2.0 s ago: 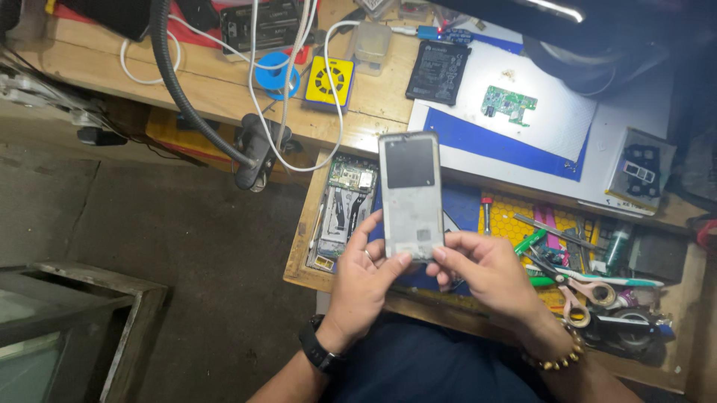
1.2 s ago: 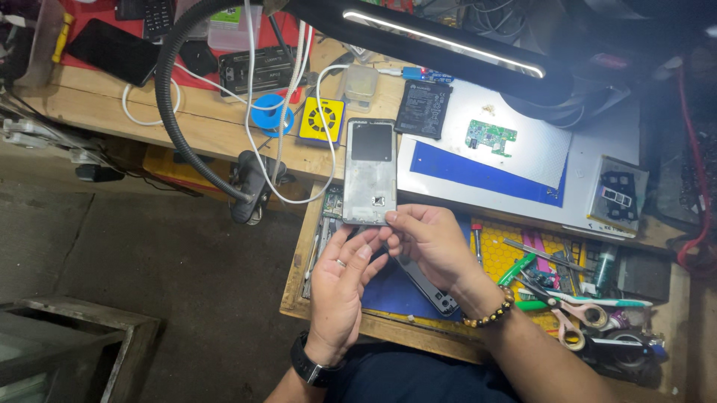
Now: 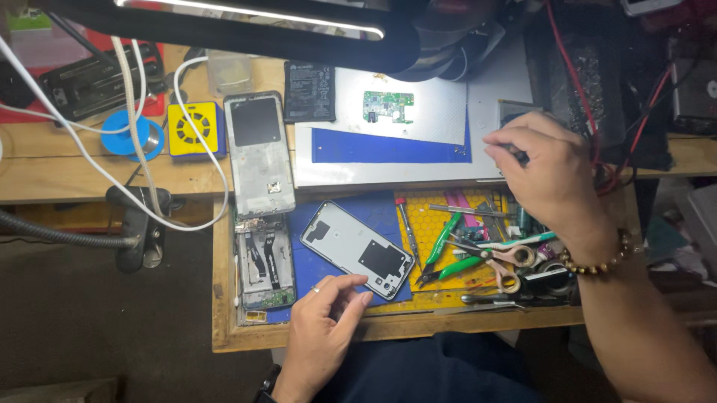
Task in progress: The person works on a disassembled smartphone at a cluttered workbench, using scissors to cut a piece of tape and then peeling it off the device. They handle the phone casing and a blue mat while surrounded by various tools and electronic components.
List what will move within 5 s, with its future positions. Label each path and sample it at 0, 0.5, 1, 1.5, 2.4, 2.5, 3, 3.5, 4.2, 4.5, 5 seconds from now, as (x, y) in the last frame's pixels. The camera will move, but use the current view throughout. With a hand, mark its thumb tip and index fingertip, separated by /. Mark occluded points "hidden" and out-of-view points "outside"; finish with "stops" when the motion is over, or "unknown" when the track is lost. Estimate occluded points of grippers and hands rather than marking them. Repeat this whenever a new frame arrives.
left hand: (366, 298)/(364, 282) (377, 301)/(371, 281) (370, 308)/(361, 286) (367, 309)/(357, 284) (388, 307)/(380, 285) (387, 305)/(378, 286) (381, 309)/(372, 290) (380, 307)/(373, 288) (385, 306)/(378, 285) (390, 305)/(383, 283) (385, 308)/(378, 287)
right hand: (487, 148)/(488, 136) (455, 154)/(457, 148) (454, 154)/(456, 150) (454, 145)/(461, 141) (385, 240)/(382, 234) (406, 229)/(402, 223) (471, 153)/(474, 143) (460, 149)/(467, 146) (472, 131)/(477, 125) (398, 236)/(399, 227) (444, 189)/(440, 184)

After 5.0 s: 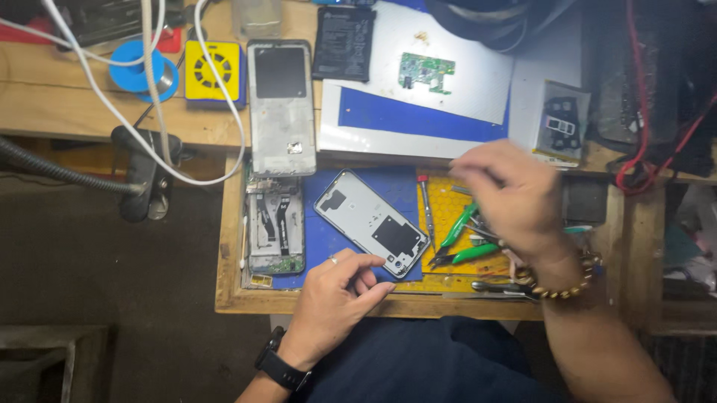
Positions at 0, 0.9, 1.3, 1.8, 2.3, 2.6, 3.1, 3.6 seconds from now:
green and white toothbrush: (576, 229) (576, 229) (576, 229) (576, 229) (576, 229) (576, 229) (576, 229) (536, 246)
right hand: (464, 171)/(461, 166) (487, 125)/(491, 115) (490, 121)/(493, 112) (487, 127)/(490, 119) (394, 224)/(391, 212) (366, 241)/(363, 233) (483, 244)/(488, 222) (499, 265)/(501, 245)

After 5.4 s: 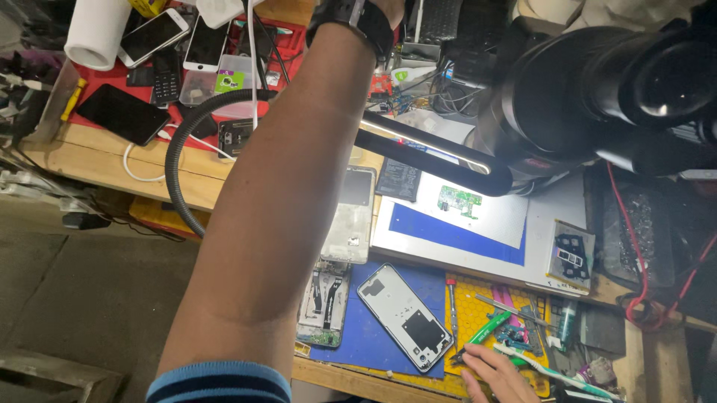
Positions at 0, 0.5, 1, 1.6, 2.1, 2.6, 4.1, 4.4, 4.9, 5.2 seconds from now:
black-edged phone back cover with camera cutouts: (404, 318) (404, 318) (404, 318) (404, 318) (404, 314) (449, 328) (573, 239) stops
right hand: (461, 369)/(463, 350) (463, 360)/(466, 345) (468, 369)/(469, 354) (436, 370)/(447, 332) (410, 373)/(431, 317) (453, 401)/(482, 340) (522, 300)/(581, 285) (522, 362)/(540, 355) (583, 390)/(592, 391) outside

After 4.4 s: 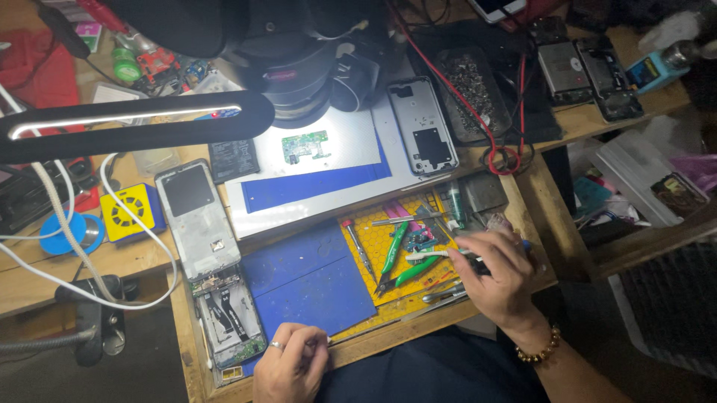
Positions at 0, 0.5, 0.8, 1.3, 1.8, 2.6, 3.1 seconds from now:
opened smartphone with exposed battery: hidden hidden hidden hidden hidden (659, 359) (423, 255)
left hand: (324, 339)/(321, 333) (343, 334)/(352, 316) (332, 324)/(342, 315) (336, 306)/(343, 298) (360, 327)/(356, 305) (588, 327)/(608, 340) (363, 225)/(391, 224)
right hand: (450, 251)/(459, 238) (504, 243)/(510, 240) (635, 231)/(619, 226) outside outside (648, 335)/(618, 305) (441, 248)/(430, 210)

